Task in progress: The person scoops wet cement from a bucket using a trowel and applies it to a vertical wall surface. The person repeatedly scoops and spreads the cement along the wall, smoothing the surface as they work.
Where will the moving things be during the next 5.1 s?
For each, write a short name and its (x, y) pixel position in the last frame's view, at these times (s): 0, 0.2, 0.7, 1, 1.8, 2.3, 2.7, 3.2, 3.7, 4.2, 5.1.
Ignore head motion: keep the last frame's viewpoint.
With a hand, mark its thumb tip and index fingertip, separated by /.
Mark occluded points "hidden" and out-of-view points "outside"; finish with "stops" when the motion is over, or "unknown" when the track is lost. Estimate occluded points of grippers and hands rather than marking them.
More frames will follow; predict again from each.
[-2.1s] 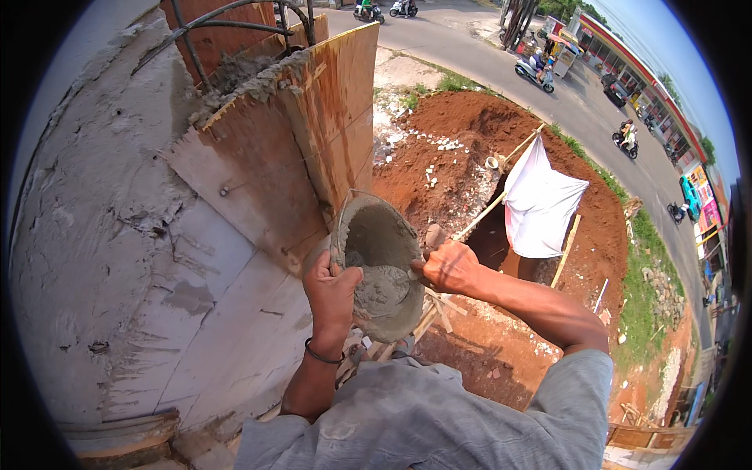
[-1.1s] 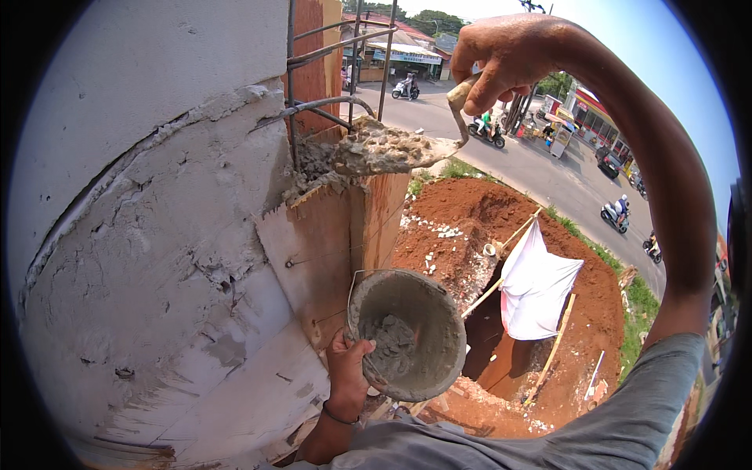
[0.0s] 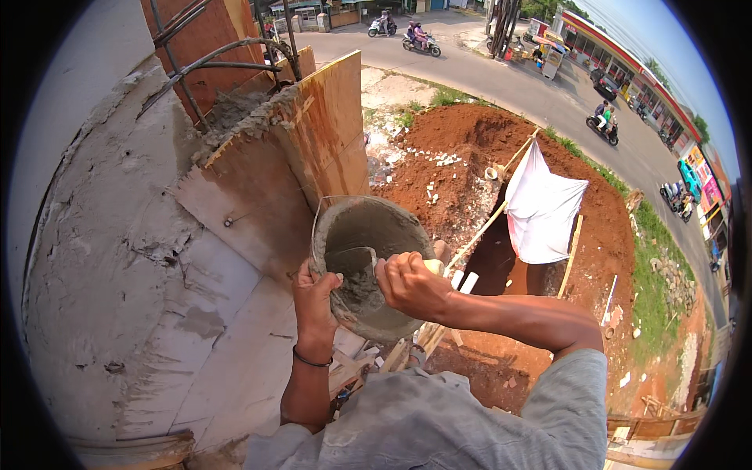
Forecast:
cement-coated gray bucket: (372, 269) (378, 277) (384, 280) (369, 270) (375, 258) (379, 270) (378, 256) (378, 250) (369, 248) (369, 253) (371, 262)
metal trowel with wooden handle: (367, 260) (390, 245) (398, 292) (381, 294) (338, 65) (318, 47) (384, 196) (397, 227) (377, 273) (389, 198) (384, 166)
left hand: (336, 278)/(330, 254) (344, 280)/(338, 255) (374, 273)/(368, 270) (347, 277)/(339, 260) (327, 279)/(315, 255) (334, 285)/(325, 262) (337, 270)/(328, 246) (367, 263)/(360, 265) (347, 267)/(339, 256) (310, 273)/(298, 250) (319, 276)/(312, 253)
right hand: (397, 273)/(395, 254) (427, 258)/(421, 237) (427, 284)/(425, 278) (418, 298)/(412, 282) (395, 11)/(407, 2) outside (424, 218)/(415, 188) (437, 247)/(435, 229) (420, 281)/(413, 266) (480, 178)/(463, 151) (464, 143)/(465, 128)

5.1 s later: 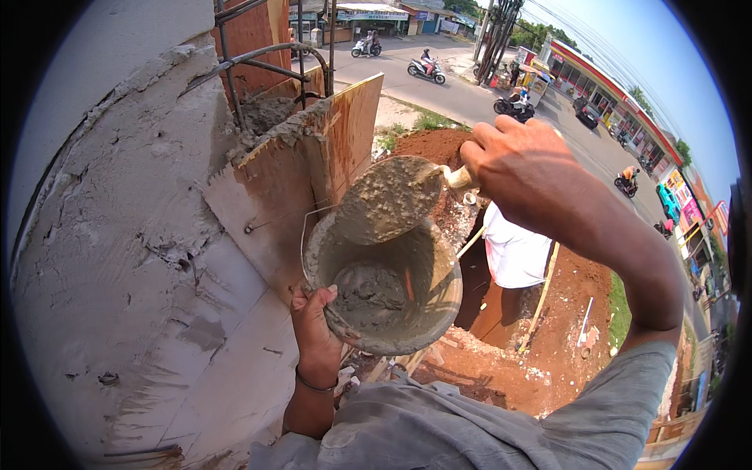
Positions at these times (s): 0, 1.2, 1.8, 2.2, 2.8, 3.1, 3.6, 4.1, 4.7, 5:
cement-coated gray bucket: (382, 282) (399, 264) (394, 265) (399, 259) (455, 239) (421, 223) (408, 281) (414, 288) (405, 291) (402, 303)
metal trowel with wooden handle: (411, 192) (381, 257) (403, 246) (416, 222) (378, 268) (389, 252) (436, 126) (395, 86) (377, 66) (341, 82)
left hand: (330, 294)/(322, 271) (381, 281)/(369, 291) (379, 288)/(373, 288) (382, 279)/(357, 254) (429, 237)/(424, 233) (369, 219)/(367, 201) (364, 287)/(358, 273) (367, 292)/(361, 281) (361, 299)/(353, 289) (360, 308)/(355, 299)
right hand: (486, 177)/(487, 163) (429, 292)/(429, 272) (454, 284)/(448, 264) (455, 256)/(459, 243) (450, 277)/(449, 264) (467, 270)/(472, 251) (515, 89)/(507, 69) (435, 40)/(469, 43) (447, 108)/(439, 84) (384, 119)/(364, 91)

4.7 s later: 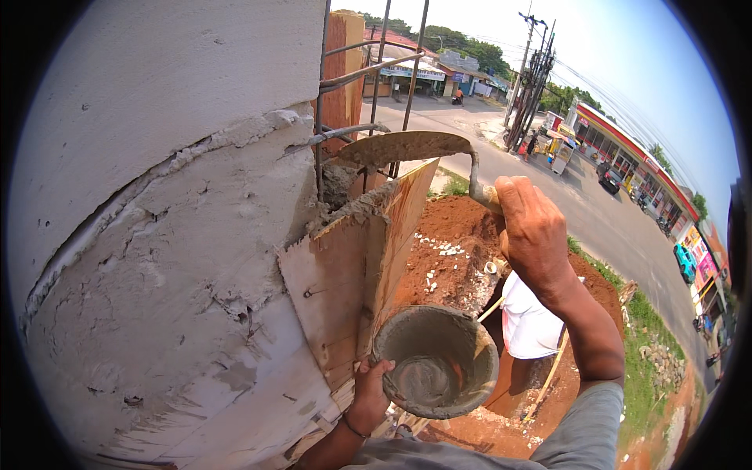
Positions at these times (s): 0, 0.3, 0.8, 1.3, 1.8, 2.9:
cement-coated gray bucket: (434, 361) (428, 371) (432, 364) (425, 377) (398, 394) (383, 411)
metal trowel with wooden handle: (435, 147) (397, 154) (386, 186) (425, 157) (382, 316) (277, 365)
left hand: (391, 364)/(385, 353) (389, 372)/(385, 362) (400, 363)/(396, 354) (398, 375)/(392, 370) (384, 396)/(381, 393) (379, 415)/(372, 416)
right hand: (503, 206)/(499, 185) (443, 207)/(429, 178) (434, 226)/(415, 194) (473, 222)/(449, 193) (429, 339)/(418, 319) (421, 461)/(426, 456)

